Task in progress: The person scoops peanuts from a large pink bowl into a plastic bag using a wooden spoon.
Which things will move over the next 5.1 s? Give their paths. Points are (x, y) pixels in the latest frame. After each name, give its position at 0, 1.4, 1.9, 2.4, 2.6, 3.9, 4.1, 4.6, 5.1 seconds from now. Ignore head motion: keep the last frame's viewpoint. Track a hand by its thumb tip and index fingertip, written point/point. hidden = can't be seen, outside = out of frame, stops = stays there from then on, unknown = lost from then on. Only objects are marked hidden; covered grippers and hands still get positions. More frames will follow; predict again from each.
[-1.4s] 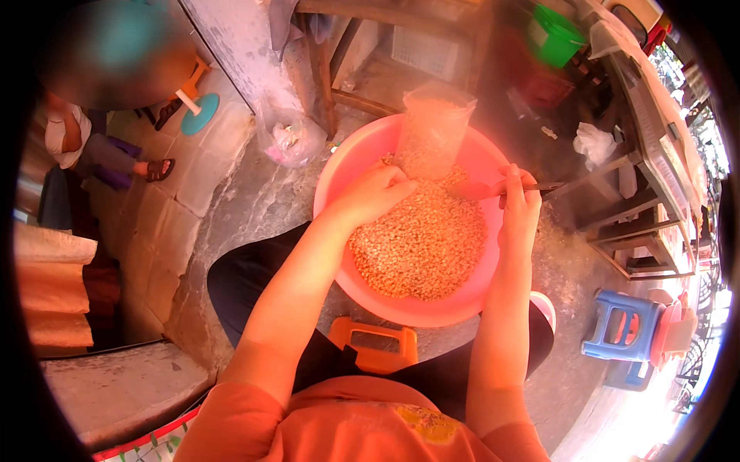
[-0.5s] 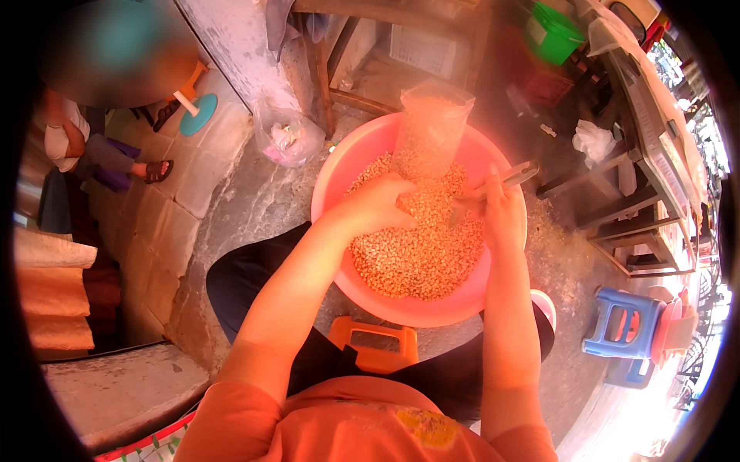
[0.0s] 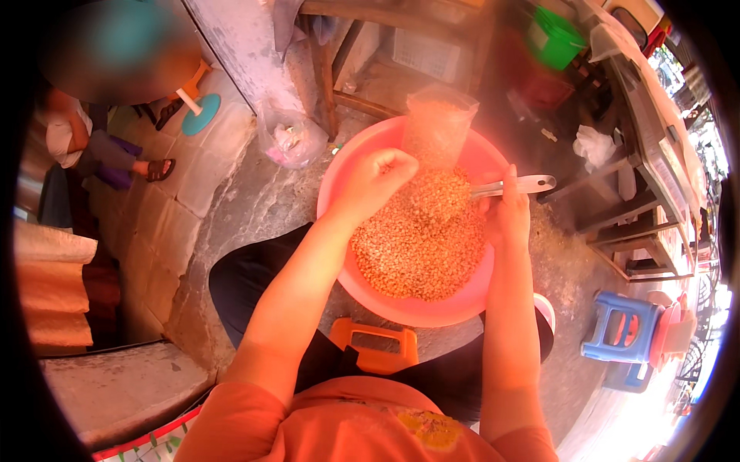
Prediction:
metal scoop spoon: (479, 191) (484, 218) (491, 248) (491, 211) (508, 185) (470, 188) (471, 186) (474, 185) (483, 189)
left hand: (416, 172)/(415, 168) (411, 178)/(390, 165) (410, 179)/(385, 163) (411, 178)/(387, 161) (410, 177)/(387, 163) (432, 211)/(426, 182) (410, 163)/(411, 169) (389, 145)/(399, 160) (389, 147)/(396, 162)
right hand: (512, 169)/(486, 179) (472, 205)/(480, 221) (478, 203)/(494, 225) (505, 174)/(490, 196) (525, 153)/(507, 170) (500, 162)/(474, 179) (504, 159)/(478, 178) (511, 160)/(481, 179) (515, 167)/(486, 181)

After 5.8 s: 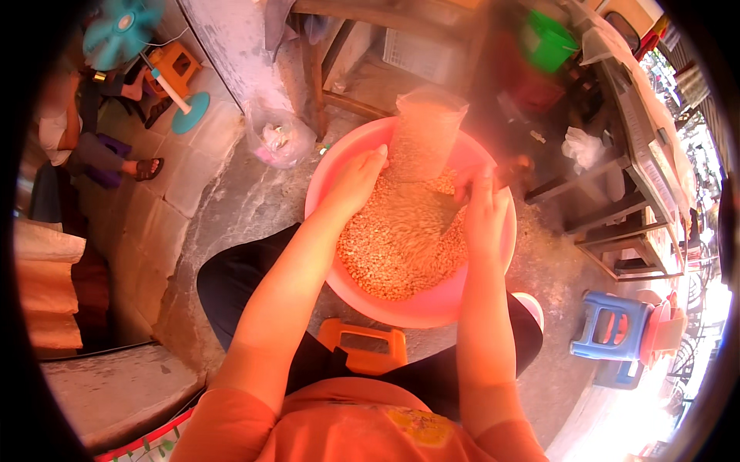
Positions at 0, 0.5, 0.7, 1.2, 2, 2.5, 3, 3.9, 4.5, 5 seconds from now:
metal scoop spoon: (465, 196) (486, 186) (460, 195) (480, 205) (473, 232) (496, 184) (474, 196) (443, 193) (448, 187) (450, 186)
left hand: (383, 150)/(386, 164) (389, 156)/(383, 170) (391, 158)/(386, 176) (392, 161)/(386, 175) (400, 166)/(385, 181) (400, 165)/(386, 179) (396, 162)/(384, 178) (411, 183)/(401, 186) (373, 144)/(400, 176) (366, 142)/(400, 164)
right hand: (483, 165)/(461, 185) (498, 164)/(496, 173) (465, 168)/(460, 177) (491, 169)/(488, 172) (471, 198)/(472, 210) (498, 156)/(492, 171) (501, 154)/(477, 175) (471, 168)/(443, 177) (485, 166)/(456, 174) (490, 164)/(459, 175)

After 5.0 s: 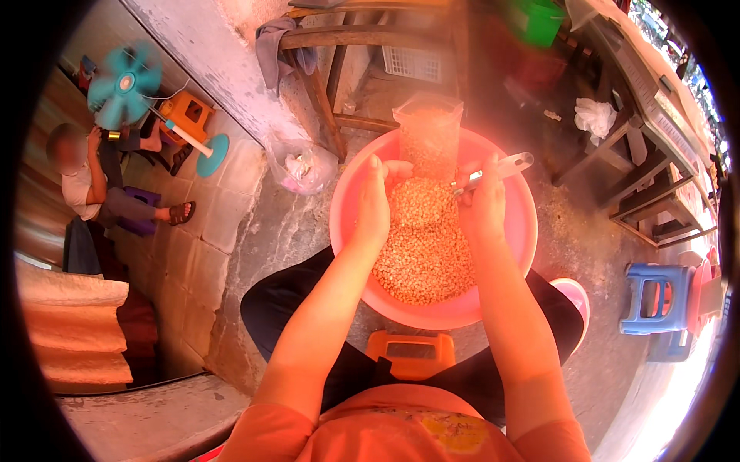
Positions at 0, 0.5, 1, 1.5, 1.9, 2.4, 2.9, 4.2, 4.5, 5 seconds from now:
metal scoop spoon: (461, 185) (461, 186) (461, 198) (488, 177) (477, 185) (461, 199) (500, 182) (472, 191) (497, 184) (471, 199)
left hand: (371, 159)/(410, 173) (365, 157)/(403, 169) (381, 157)/(404, 165) (404, 166)/(407, 180) (396, 208)/(399, 193) (394, 217)/(401, 196) (407, 239)/(424, 210) (398, 240)/(407, 227) (368, 256)/(376, 206) (387, 251)/(393, 206)
right hand: (496, 155)/(467, 172) (488, 154)/(462, 173) (454, 192)/(452, 192) (485, 171)/(485, 164) (476, 182)/(486, 187) (455, 194)/(462, 198) (495, 177)/(495, 177) (470, 183)/(469, 190) (501, 167)/(497, 176) (474, 177)/(468, 192)

